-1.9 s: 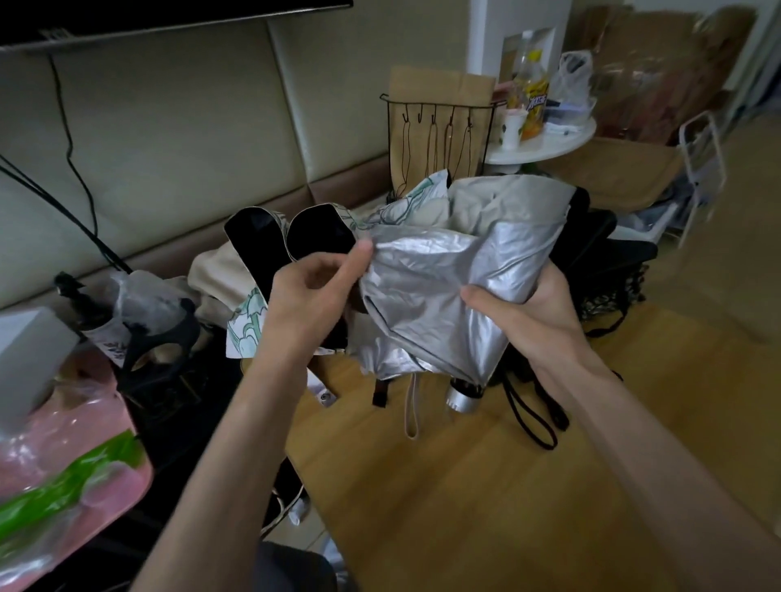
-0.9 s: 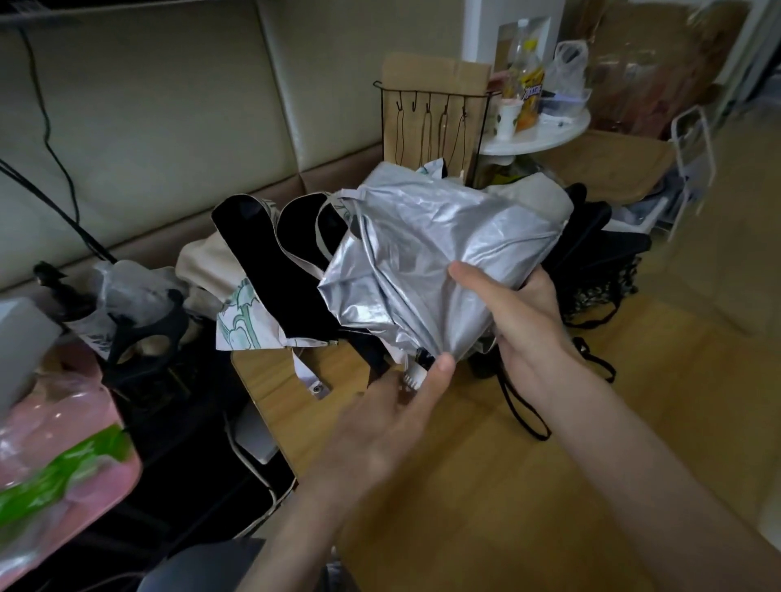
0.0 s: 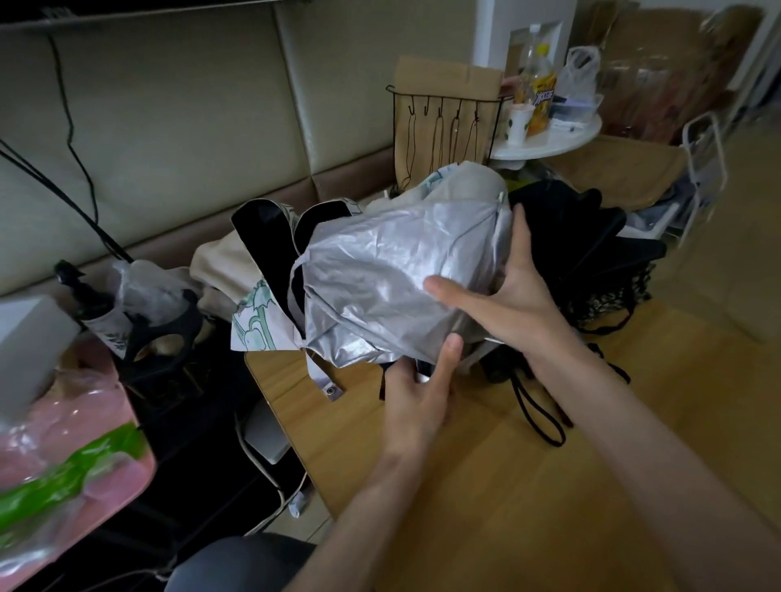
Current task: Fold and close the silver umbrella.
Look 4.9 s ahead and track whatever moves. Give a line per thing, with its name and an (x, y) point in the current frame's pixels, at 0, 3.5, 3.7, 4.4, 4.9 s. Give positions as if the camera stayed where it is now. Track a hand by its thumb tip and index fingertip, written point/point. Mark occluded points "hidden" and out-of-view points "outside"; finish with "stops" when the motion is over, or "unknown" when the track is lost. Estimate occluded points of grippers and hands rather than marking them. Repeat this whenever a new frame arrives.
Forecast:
silver folding umbrella: (409, 269) (412, 308) (387, 289) (354, 266) (372, 283)
right hand: (423, 283)/(512, 202) (288, 284)/(318, 267) (337, 172)/(355, 165) (502, 264)/(492, 278) (487, 313)/(498, 321)

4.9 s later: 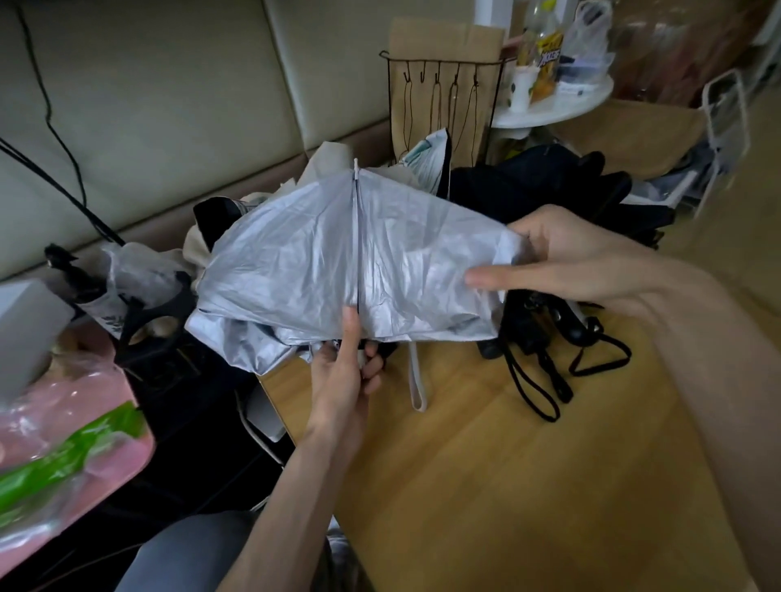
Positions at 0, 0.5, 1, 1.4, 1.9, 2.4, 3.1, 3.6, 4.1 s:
silver folding umbrella: (354, 256) (344, 246) (352, 245) (360, 248) (352, 240) (340, 243) (320, 240) (356, 290) (352, 279)
left hand: (357, 306)/(367, 325) (352, 293)/(365, 317) (365, 295)/(376, 313) (382, 309)/(388, 327) (402, 349)/(404, 360) (410, 369)/(403, 371) (398, 317)/(404, 357) (411, 330)/(415, 366) (407, 330)/(407, 375)
right hand: (471, 284)/(485, 294) (482, 201)/(505, 176) (502, 240)/(508, 232) (498, 226)/(485, 224) (274, 277)/(264, 284) (279, 312)/(286, 306) (286, 302)/(277, 302) (277, 316)/(239, 219) (259, 289)/(263, 262)

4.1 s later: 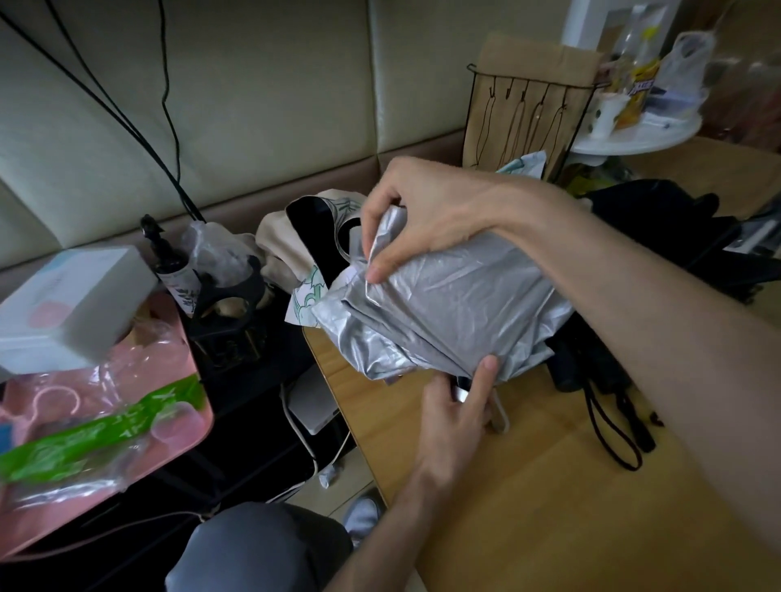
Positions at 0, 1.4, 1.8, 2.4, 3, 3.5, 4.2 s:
silver folding umbrella: (451, 293) (418, 265) (425, 269) (442, 272) (434, 266) (419, 270) (411, 257)
left hand: (498, 352)/(488, 397) (449, 318)/(466, 345) (435, 323)/(450, 357) (431, 320)/(438, 355) (418, 316)/(437, 348) (409, 318)/(425, 360) (408, 301)/(430, 335)
right hand: (364, 290)/(370, 264) (522, 271)/(519, 267) (555, 289)/(558, 257) (580, 315)/(597, 314) (619, 324)/(573, 315) (513, 365)/(514, 317) (534, 318)/(570, 280)

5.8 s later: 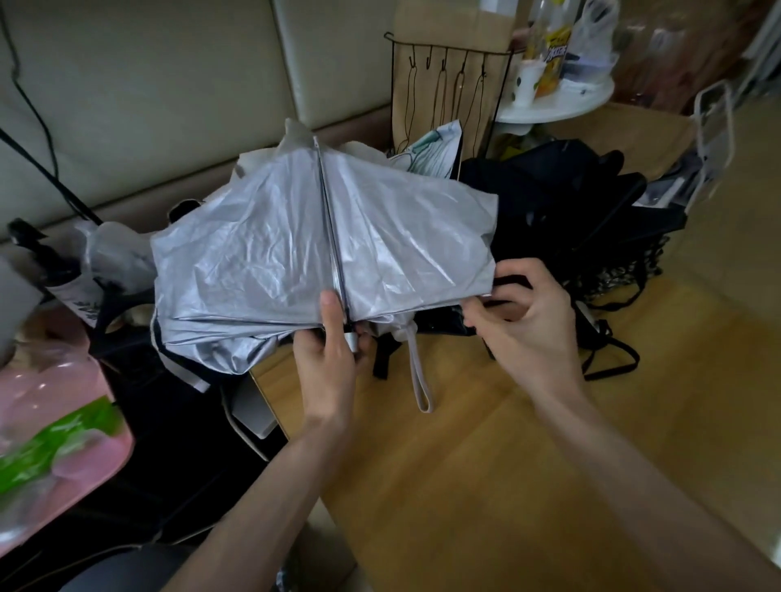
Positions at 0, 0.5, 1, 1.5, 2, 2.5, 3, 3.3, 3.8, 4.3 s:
silver folding umbrella: (321, 242) (320, 243) (332, 247) (347, 254) (341, 254) (344, 252) (344, 257) (339, 231) (330, 271) (333, 276)
left hand: (331, 287)/(361, 317) (330, 293)/(358, 333) (334, 297)/(352, 351) (350, 304)/(363, 360) (341, 302)/(357, 353) (343, 304)/(360, 344) (406, 332)/(390, 338) (377, 322)/(377, 354) (374, 329)/(369, 365) (378, 333)/(373, 369)
right hand: (460, 298)/(484, 274) (472, 269)/(474, 269) (492, 253)/(476, 261) (496, 250)/(487, 281) (481, 282)/(473, 289) (507, 266)/(501, 303) (454, 232)/(454, 270) (287, 260)/(274, 250) (284, 204)/(289, 186) (254, 221)/(271, 197)

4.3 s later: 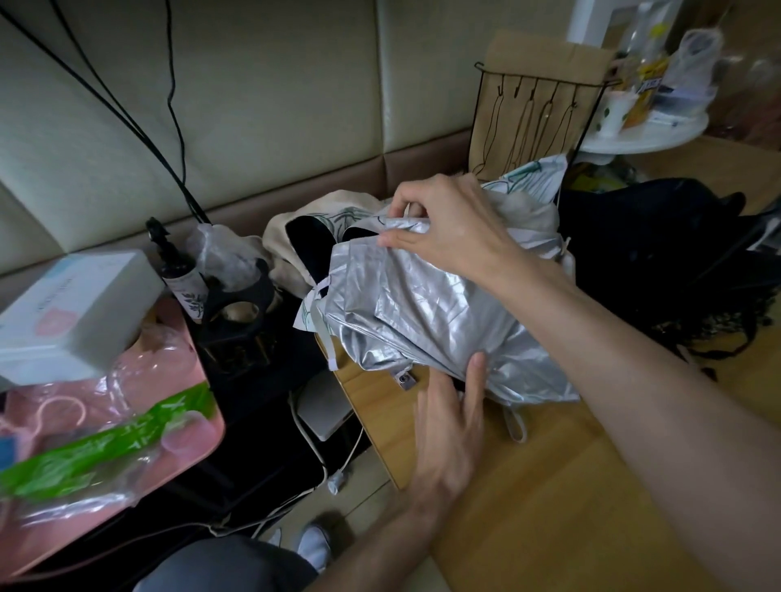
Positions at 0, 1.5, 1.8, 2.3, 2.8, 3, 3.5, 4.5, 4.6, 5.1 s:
silver folding umbrella: (439, 297) (440, 296) (433, 280) (426, 256) (441, 259) (425, 264) (418, 270) (433, 267) (431, 267) (416, 262)
left hand: (482, 357)/(467, 390) (471, 345)/(463, 365) (457, 331)/(455, 363) (422, 312)/(451, 356) (434, 310)/(459, 364) (421, 311)/(448, 344) (410, 313)/(444, 325) (385, 311)/(404, 344) stops
right hand: (372, 238)/(387, 217) (397, 267)/(400, 251) (436, 220)/(430, 201) (530, 316)/(526, 286) (589, 255)/(581, 233) (539, 288)/(529, 299) (518, 319)/(530, 327) (615, 295)/(612, 327) (586, 317)/(558, 293) (524, 320)/(575, 297)

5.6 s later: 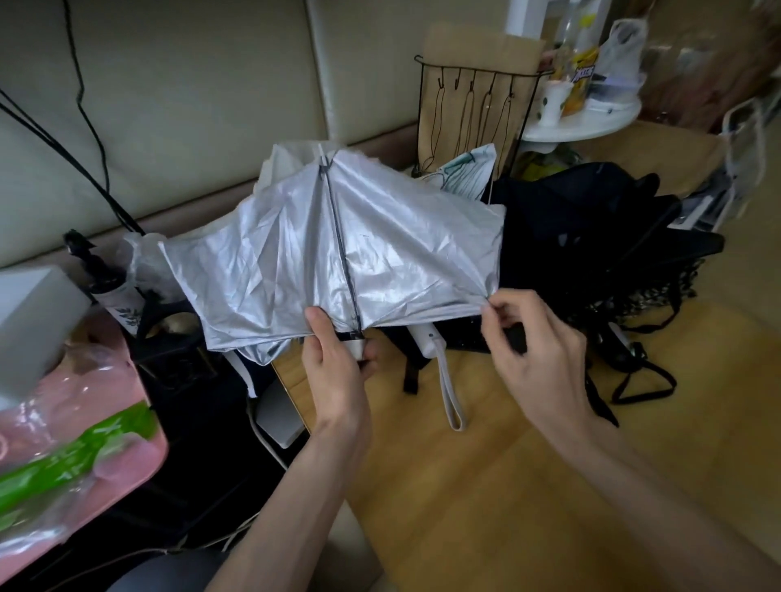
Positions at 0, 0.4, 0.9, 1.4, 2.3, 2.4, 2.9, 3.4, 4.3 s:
silver folding umbrella: (342, 250) (345, 253) (348, 252) (362, 258) (370, 262) (372, 262) (372, 261) (364, 266) (389, 276)
left hand: (314, 305)/(349, 310) (322, 307)/(353, 316) (325, 306)/(353, 319) (328, 311)/(357, 337) (334, 314)/(360, 344) (333, 314)/(359, 344) (333, 315)/(359, 344) (403, 327)/(391, 321) (432, 339)/(441, 334)
right hand: (495, 303)/(501, 303) (474, 311)/(501, 296) (468, 317)/(475, 274) (502, 281)/(495, 259) (519, 255)/(499, 256) (519, 257)/(500, 258) (526, 254)/(516, 253) (484, 223)/(459, 227) (373, 234)/(389, 205)

